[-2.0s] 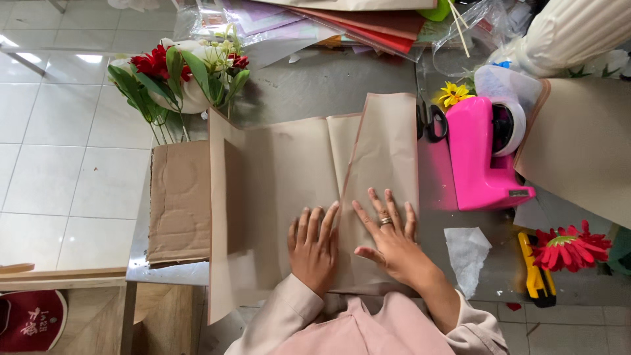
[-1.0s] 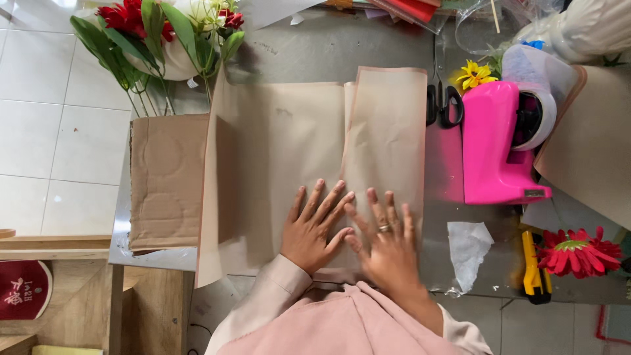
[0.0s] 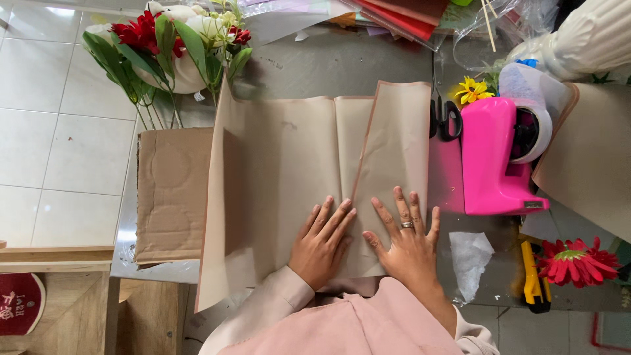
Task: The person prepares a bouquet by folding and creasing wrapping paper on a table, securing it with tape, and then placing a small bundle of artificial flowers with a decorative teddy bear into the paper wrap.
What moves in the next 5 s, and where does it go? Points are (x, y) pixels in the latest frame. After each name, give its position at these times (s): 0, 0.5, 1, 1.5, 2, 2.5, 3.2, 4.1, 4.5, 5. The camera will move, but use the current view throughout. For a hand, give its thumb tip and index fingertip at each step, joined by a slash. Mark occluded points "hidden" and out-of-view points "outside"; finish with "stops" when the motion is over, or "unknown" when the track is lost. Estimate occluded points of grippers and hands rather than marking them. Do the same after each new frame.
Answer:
left hand: (351, 238)/(355, 211) (354, 240)/(345, 202) (349, 234)/(350, 205) (352, 231)/(350, 201) (354, 237)/(344, 195) (346, 229)/(346, 198) (348, 225)/(343, 194) (363, 227)/(340, 171) (346, 206)/(342, 174) (343, 221)/(352, 193)
right hand: (364, 236)/(372, 202) (356, 230)/(361, 198) (354, 225)/(357, 194) (357, 218)/(362, 188) (356, 219)/(361, 188) (354, 218)/(359, 187) (352, 215)/(357, 185) stops

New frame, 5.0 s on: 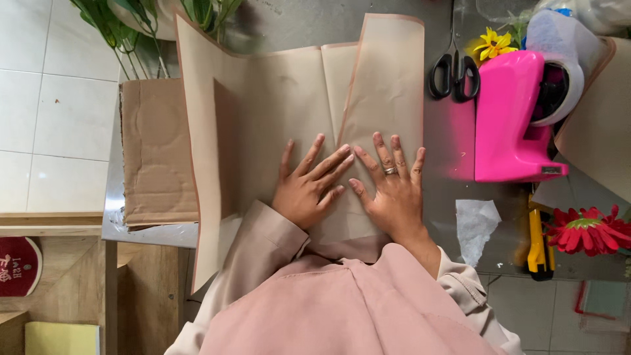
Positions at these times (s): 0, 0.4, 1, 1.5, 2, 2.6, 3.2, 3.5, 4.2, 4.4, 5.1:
beige wrapping paper with pink border: (310, 144) (307, 142) (308, 146) (310, 144) (310, 142) (307, 142) (312, 141) (315, 144) (303, 141) (345, 132) (347, 130)
left hand: (344, 188)/(355, 158) (348, 192)/(355, 155) (348, 194)/(354, 158) (349, 192)/(357, 157) (350, 193)/(358, 157) (349, 192)/(357, 158) (348, 192)/(356, 158) (343, 186)/(355, 157) (263, 246)/(239, 255) (350, 211)/(345, 215) (341, 205)/(352, 182)
right hand: (349, 183)/(356, 149) (566, 157)/(569, 150) (541, 183)/(544, 184) (555, 160)/(558, 160) (562, 182)/(557, 185) (357, 206)/(380, 167) (355, 232)/(354, 197) (351, 219)/(347, 189) (351, 220)/(340, 194) (351, 221)/(352, 203) (365, 200)/(361, 174)

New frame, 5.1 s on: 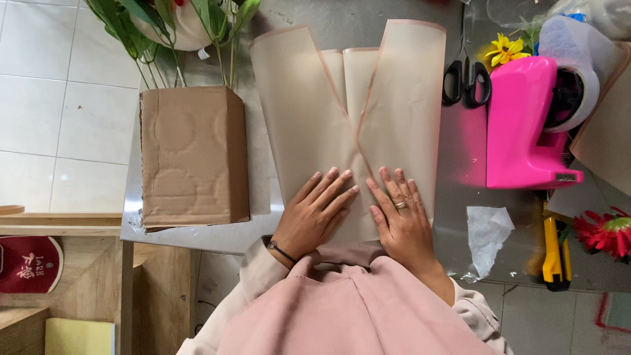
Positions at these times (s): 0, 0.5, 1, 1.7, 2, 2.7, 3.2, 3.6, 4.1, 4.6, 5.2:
left hand: (347, 212)/(358, 189) (351, 194)/(348, 170) (356, 190)/(336, 150) (346, 218)/(338, 159) (348, 219)/(339, 160) (351, 200)/(348, 166) (338, 162)/(325, 129) (339, 160)/(332, 131) (360, 188)/(364, 161) stops
right hand: (371, 207)/(367, 181) (365, 213)/(359, 188) (378, 210)/(371, 187) (387, 208)/(364, 190) (385, 211)/(364, 186) (380, 211)/(363, 188) (379, 213)/(365, 190) (380, 211)/(365, 189) (380, 209)/(366, 188) (561, 191)/(560, 174) (590, 182)/(590, 184)

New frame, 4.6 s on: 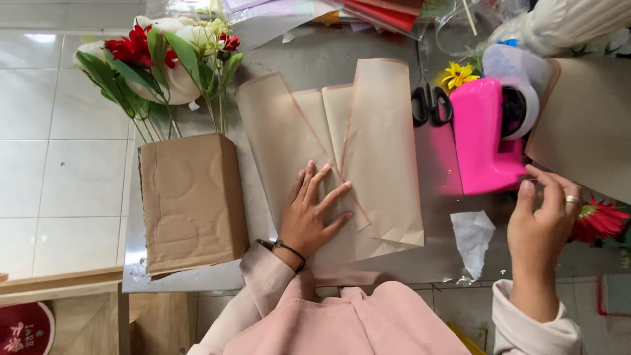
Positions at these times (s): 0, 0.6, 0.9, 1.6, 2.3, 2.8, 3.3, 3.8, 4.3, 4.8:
beige wrapping paper with pink border: (337, 170) (331, 167) (333, 162) (334, 160) (333, 145) (336, 141) (329, 139) (337, 139) (330, 141) (332, 143)
left hand: (350, 212)/(350, 185) (349, 211)/(348, 183) (350, 209)/(350, 181) (353, 209)/(350, 178) (361, 186)/(355, 161) (350, 179)/(356, 160) (345, 176)/(352, 157) (352, 179)/(355, 159) (359, 184)/(355, 158) (360, 186)/(355, 159)
right hand: (526, 187)/(521, 173) (550, 176)/(551, 177) (515, 201)/(514, 206) (375, 230)/(398, 236) (532, 172)/(539, 172) (546, 163)/(547, 166) (543, 198)/(535, 200) (416, 222)/(411, 223) (360, 203)/(358, 214) (357, 204)/(368, 225)

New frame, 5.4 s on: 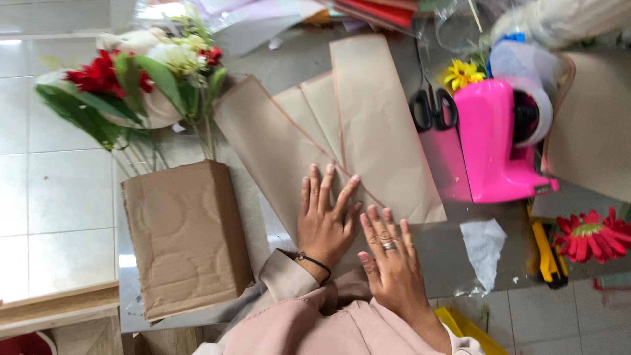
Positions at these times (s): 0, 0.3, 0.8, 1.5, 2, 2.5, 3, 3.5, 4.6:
beige wrapping paper with pink border: (335, 158) (348, 168) (356, 184) (346, 172) (341, 176) (366, 149) (360, 146) (355, 149) (361, 150)
left hand: (357, 203)/(356, 176) (357, 214)/(362, 188) (355, 226)/(364, 200) (349, 222)/(354, 186) (311, 215)/(316, 195) (296, 267)/(313, 249) (317, 235)/(329, 211) (313, 240)/(328, 214) (322, 249)/(335, 240)
right hand: (359, 252)/(359, 218) (375, 242)/(381, 205) (398, 173)/(408, 145) (564, 196)/(569, 194) (568, 189)/(592, 164) (367, 225)/(357, 200) (336, 221)/(338, 217) (557, 282)/(557, 282) (341, 262)/(341, 244)

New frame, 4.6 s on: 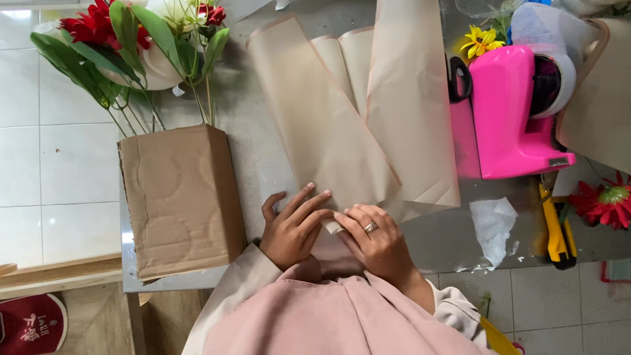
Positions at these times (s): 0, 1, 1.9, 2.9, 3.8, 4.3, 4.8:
beige wrapping paper with pink border: (363, 120) (354, 130) (352, 131) (352, 130) (353, 136) (352, 129) (346, 128)
left hand: (319, 221)/(332, 212) (368, 203)/(361, 165) (368, 181)/(352, 143) (368, 182)/(350, 141) (369, 182)/(342, 139) (323, 183)/(336, 155) (289, 219)/(308, 205)
right hand: (337, 234)/(338, 216) (367, 205)/(375, 169) (561, 155)/(563, 154) (523, 193)/(527, 204) (401, 135)/(411, 124) (370, 170)/(362, 149) (303, 241)/(307, 221)

